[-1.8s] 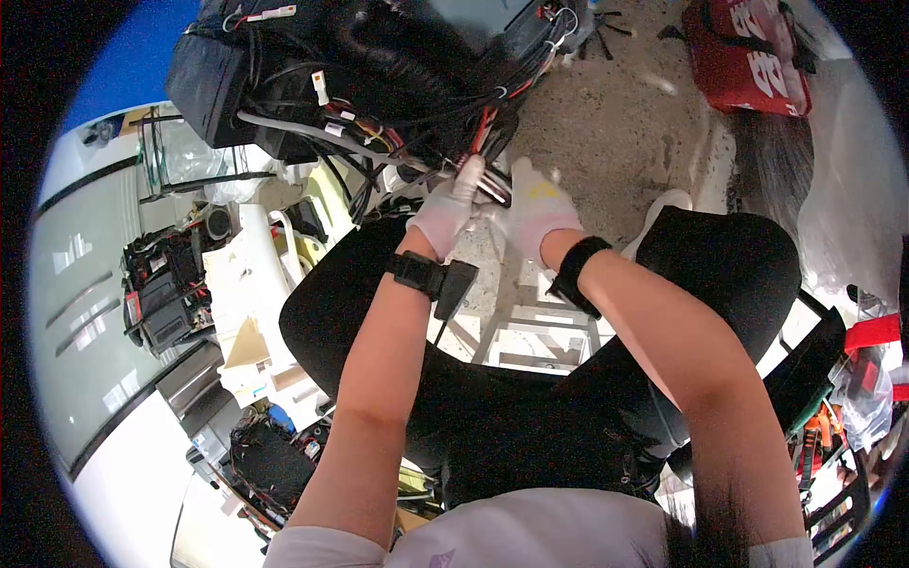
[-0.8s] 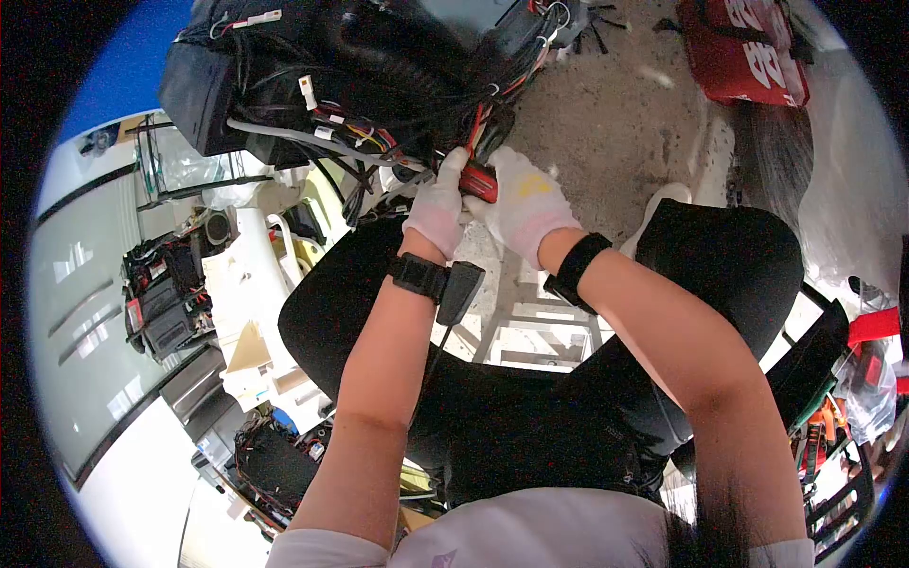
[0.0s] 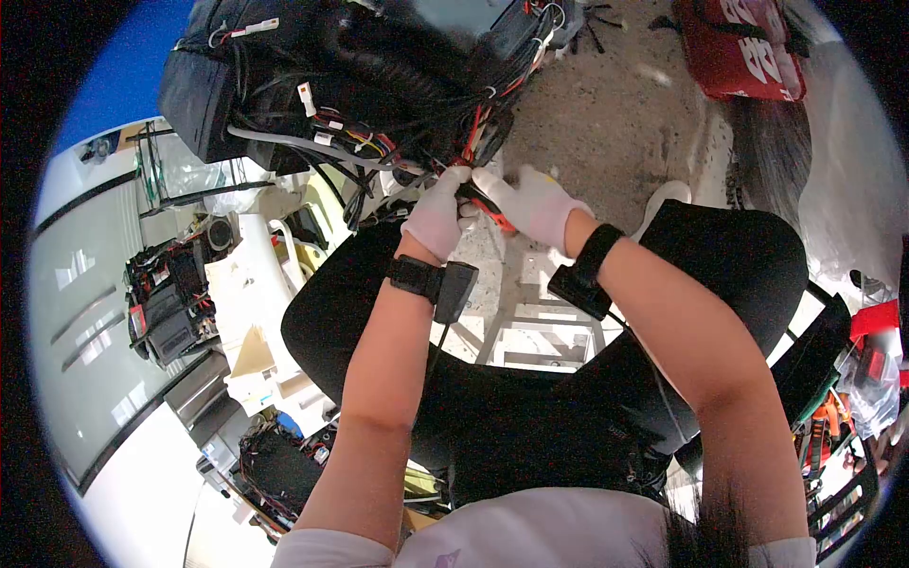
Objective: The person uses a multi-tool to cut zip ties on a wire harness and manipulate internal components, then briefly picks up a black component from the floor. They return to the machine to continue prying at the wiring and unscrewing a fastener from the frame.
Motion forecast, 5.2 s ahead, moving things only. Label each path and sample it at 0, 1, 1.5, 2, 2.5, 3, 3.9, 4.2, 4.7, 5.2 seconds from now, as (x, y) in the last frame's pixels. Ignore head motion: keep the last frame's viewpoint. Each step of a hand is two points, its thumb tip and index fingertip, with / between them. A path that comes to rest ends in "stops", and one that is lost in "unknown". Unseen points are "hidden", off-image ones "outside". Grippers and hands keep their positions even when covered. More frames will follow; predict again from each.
red and black folding multi-tool: (486, 204) (486, 184) (487, 194) (480, 168) (480, 192) (476, 180) (475, 181) (470, 182) (476, 188) (479, 182)
left hand: (471, 183)/(472, 186) (472, 172)/(483, 188) (473, 201)/(470, 169) (449, 163)/(461, 179) (451, 162)/(471, 157) (445, 155)/(474, 172) (435, 154)/(462, 167) (436, 158)/(457, 159) (448, 157)/(469, 166) (438, 160)/(468, 154)
right hand: (476, 176)/(516, 169) (480, 201)/(506, 193) (467, 202)/(493, 213) (498, 188)/(511, 169) (461, 199)/(491, 217) (486, 198)/(500, 167) (470, 197)/(494, 172) (469, 208)/(495, 193) (480, 202)/(496, 179) (480, 209)/(501, 189)

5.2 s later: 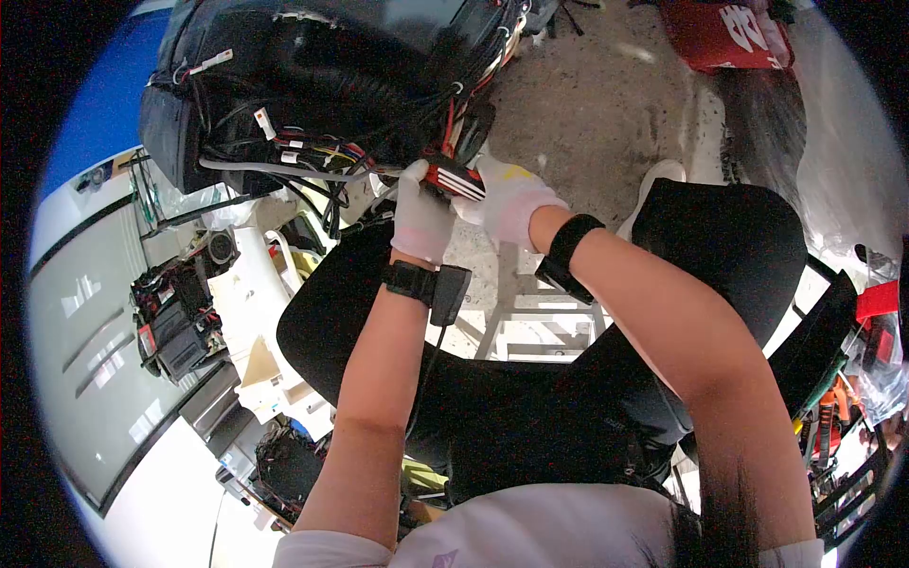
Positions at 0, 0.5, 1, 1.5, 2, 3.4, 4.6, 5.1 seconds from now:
red and black folding multi-tool: (456, 179) (463, 182) (481, 183) (501, 171) (501, 175) (496, 194) (806, 225) (745, 151)
small black component: hidden hidden hidden hidden hidden hidden (230, 219) (298, 182)
left hand: (414, 161)/(445, 152) (393, 162)/(442, 146) (404, 160)/(436, 150) (420, 152)/(432, 148) (423, 161)/(423, 148) (445, 160)/(446, 156) (236, 208)/(246, 195) (303, 178)/(299, 178)
right hand: (458, 207)/(480, 183) (473, 206)/(492, 178) (494, 211)/(518, 183) (515, 203)/(544, 181) (517, 208)/(546, 186) (505, 229)/(537, 200) (832, 246)/(785, 230) (789, 191)/(748, 199)

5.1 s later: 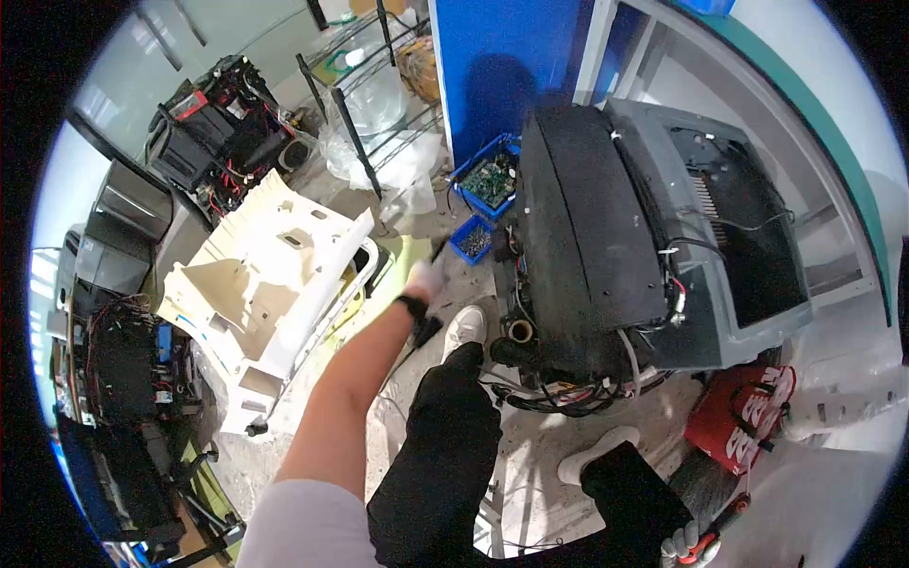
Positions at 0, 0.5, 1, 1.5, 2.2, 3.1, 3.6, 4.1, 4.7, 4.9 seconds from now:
red and black folding multi-tool: (716, 527) (697, 540) (701, 541) (703, 537) (706, 531) hidden hidden hidden (499, 515) (536, 370)
small black component: (436, 251) (372, 234) hidden (178, 563) (281, 558) hidden hidden hidden (575, 469) (606, 380)
left hand: (444, 257)/(439, 249) (362, 268)/(381, 252) unknown
right hand: (721, 540)/(705, 538) (702, 554)/(673, 546) (701, 559)/(683, 538) unknown

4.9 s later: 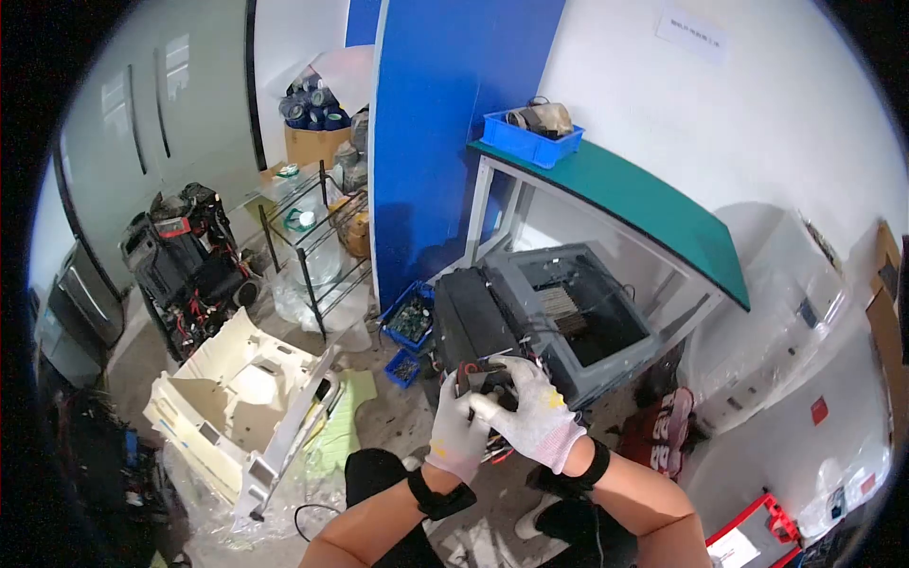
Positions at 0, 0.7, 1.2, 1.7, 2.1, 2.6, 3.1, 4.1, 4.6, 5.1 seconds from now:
red and black folding multi-tool: (464, 386) (404, 341) (405, 334) (421, 338) (443, 345) (514, 479) (511, 508) (515, 497) (543, 478) (532, 488)
small black component: (490, 381) (572, 139) (543, 135) (544, 132) (544, 132) hidden hidden hidden hidden hidden
left hand: (491, 402)/(492, 384) (406, 331)/(377, 329) (406, 328)/(378, 324) (421, 326)/(395, 324) (437, 329)/(426, 316) (520, 456)/(529, 465) (521, 483)/(523, 501) (519, 498)/(508, 475) (534, 475)/(534, 454) (538, 456)/(546, 428)
right hand: (479, 402)/(500, 359) (559, 141)/(556, 141) (541, 128)/(538, 137) (638, 126)/(627, 131) (562, 514)/(549, 494) (533, 464)/(523, 456) (528, 479)/(513, 484) (536, 477)/(522, 484) (540, 472)/(531, 478) (527, 488)/(525, 490)

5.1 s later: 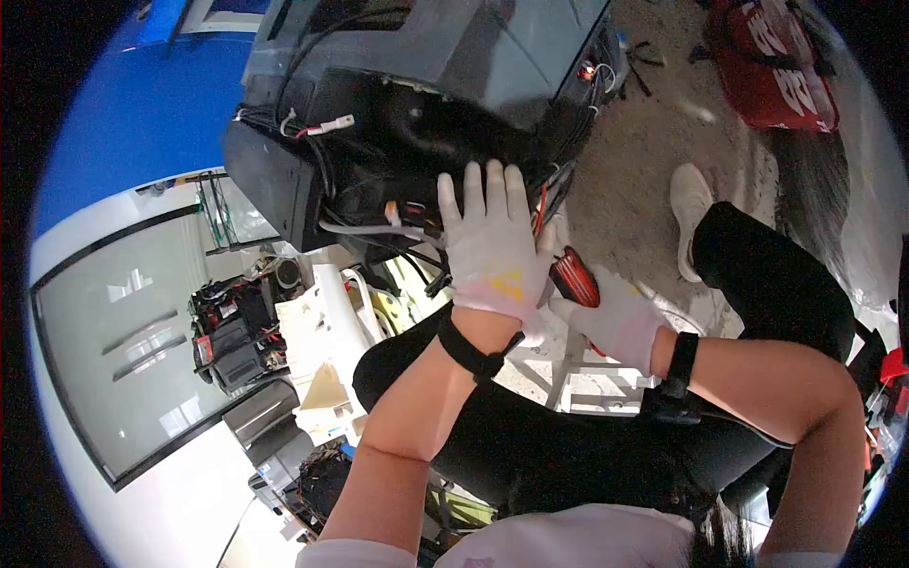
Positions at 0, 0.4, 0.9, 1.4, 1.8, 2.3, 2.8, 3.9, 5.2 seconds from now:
red and black folding multi-tool: (579, 288) (584, 274) (587, 276) (571, 286) (566, 290) (564, 293) (495, 199) (479, 149) (509, 157)
left hand: (548, 227)/(517, 166) (520, 247)/(494, 222) (518, 256)/(501, 248) (525, 250)/(504, 246) (527, 232)/(501, 221) (532, 224)/(514, 195) (530, 231)/(522, 200) (501, 212)/(463, 182) (523, 224)/(493, 179)
right hand: (559, 310)/(577, 290) (560, 299)/(586, 281) (565, 299)/(586, 280) (564, 317)/(586, 296) (563, 324)/(584, 294) (559, 323)/(578, 294) (488, 228)/(507, 178) (451, 177)/(464, 128) (468, 189)/(476, 119)

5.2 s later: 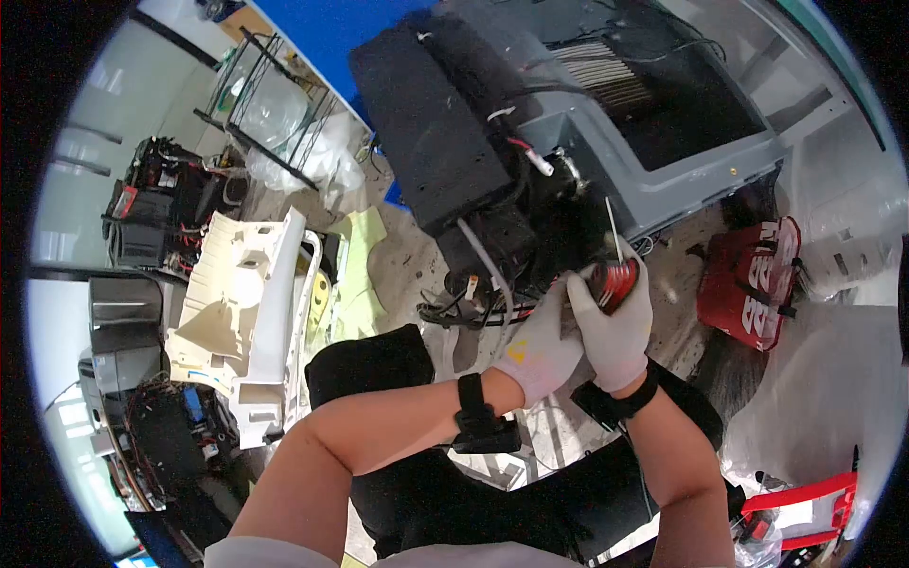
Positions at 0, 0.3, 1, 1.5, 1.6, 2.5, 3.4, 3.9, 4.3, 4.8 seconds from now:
red and black folding multi-tool: (614, 284) (672, 314) (689, 278) (626, 322) (624, 327) (605, 353) (641, 300) (660, 270) (656, 276) (652, 278)
gray and black machine with wiring: (561, 149) (561, 149) (592, 130) (585, 161) (577, 174) (588, 189) (566, 137) (572, 129) stops
left hand: (577, 325)/(566, 277) (598, 299)/(593, 235) (648, 236)/(661, 166) (609, 283)/(612, 214) (595, 306)/(597, 227) (584, 323)/(580, 231) (588, 271)/(610, 232) (619, 272)/(643, 233) (632, 334)/(667, 295) (617, 326)/(643, 272)
right hand: (573, 282)/(607, 242) (626, 296)/(662, 281) (694, 250)/(686, 246) (634, 297)/(631, 291) (608, 335)/(608, 326) (602, 337)/(594, 325) (630, 282)/(632, 267) (647, 254)/(655, 235) (637, 261)/(646, 250) (633, 270)/(644, 248)

